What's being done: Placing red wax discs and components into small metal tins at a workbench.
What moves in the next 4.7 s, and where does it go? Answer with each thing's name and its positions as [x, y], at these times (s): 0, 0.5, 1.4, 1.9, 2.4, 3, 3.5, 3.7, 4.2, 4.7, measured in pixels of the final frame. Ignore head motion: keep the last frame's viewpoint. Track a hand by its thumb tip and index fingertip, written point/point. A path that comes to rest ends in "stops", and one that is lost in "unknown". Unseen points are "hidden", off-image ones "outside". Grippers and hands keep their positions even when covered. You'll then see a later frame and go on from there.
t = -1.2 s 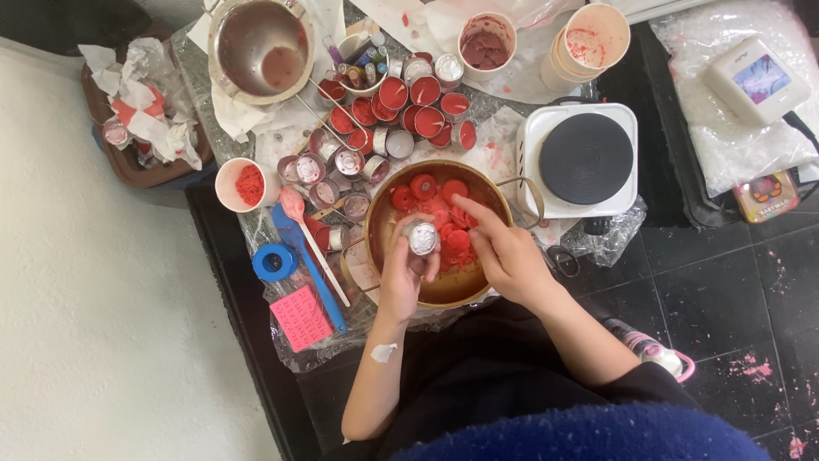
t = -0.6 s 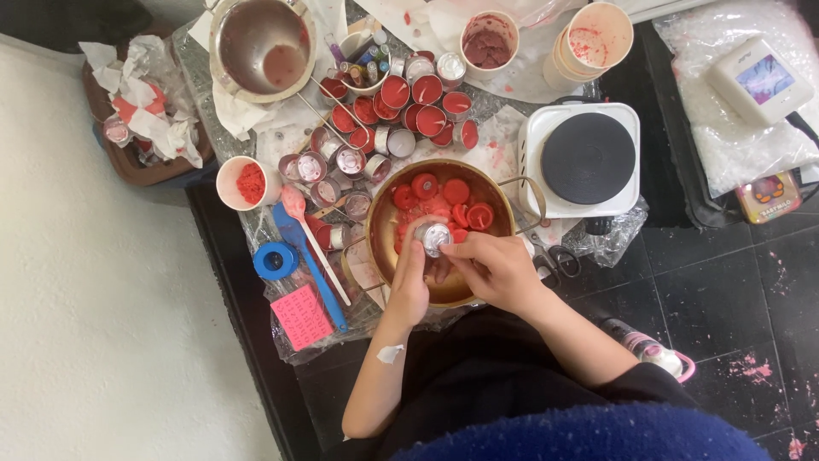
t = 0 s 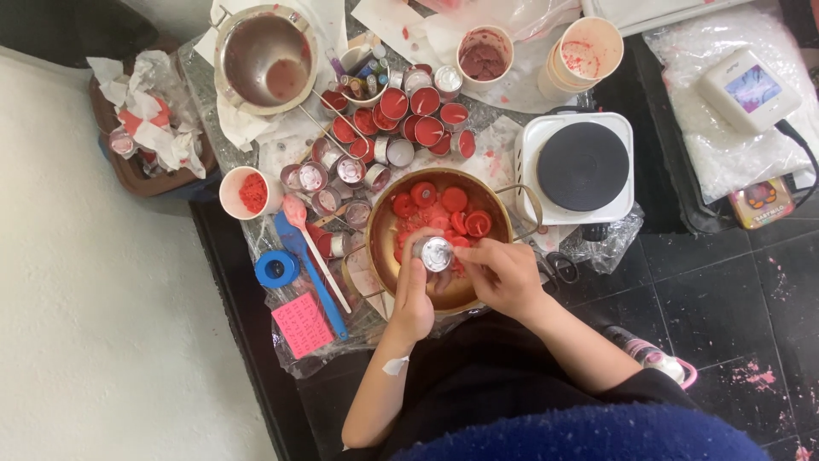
small metal tin with red wax: [435, 254] [434, 250] [439, 244] [438, 242] [434, 243] [442, 247] [464, 244] [466, 241] [459, 237] [603, 163]
short thin candle wick: hidden hidden [459, 230] [477, 211] [479, 207] [464, 215] [467, 219] [467, 218] [544, 179] [628, 137]
left hand: [415, 258]/[438, 232] [412, 252]/[436, 228] [452, 262]/[429, 230] [430, 252]/[421, 225] [433, 260]/[411, 225] [441, 264]/[415, 262] [437, 266]/[425, 245] [425, 256]/[424, 239] [410, 261]/[420, 250] [323, 261]/[319, 245]
right hand: [463, 255]/[459, 250] [461, 270]/[454, 264] [466, 241]/[474, 243] [455, 246]/[491, 243] [457, 240]/[492, 241] [442, 267]/[470, 240] [463, 266]/[472, 233] [467, 261]/[494, 239] [460, 255]/[473, 230] [590, 178]/[612, 151]

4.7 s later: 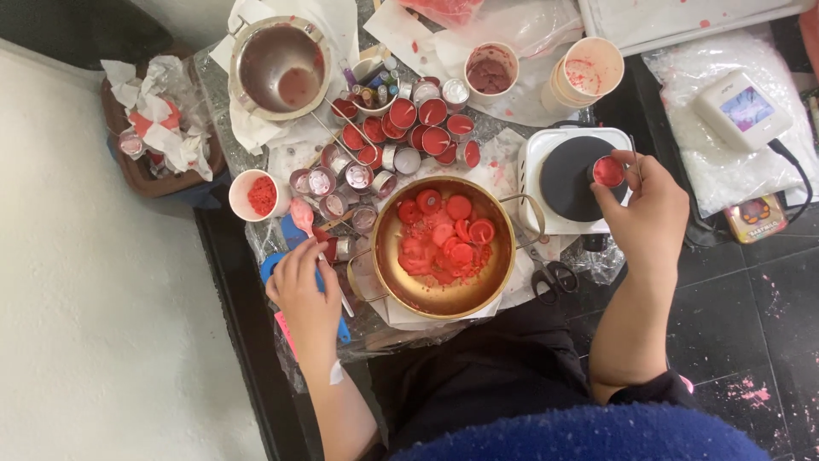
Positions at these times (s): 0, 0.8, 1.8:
short thin candle wick: [632, 147] [475, 189] hidden
left hand: [331, 261]/[328, 246] [346, 262]/[335, 229] [351, 154]/[347, 135]
right hand: [595, 186]/[617, 161] [464, 216]/[496, 219] [390, 137]/[396, 129]

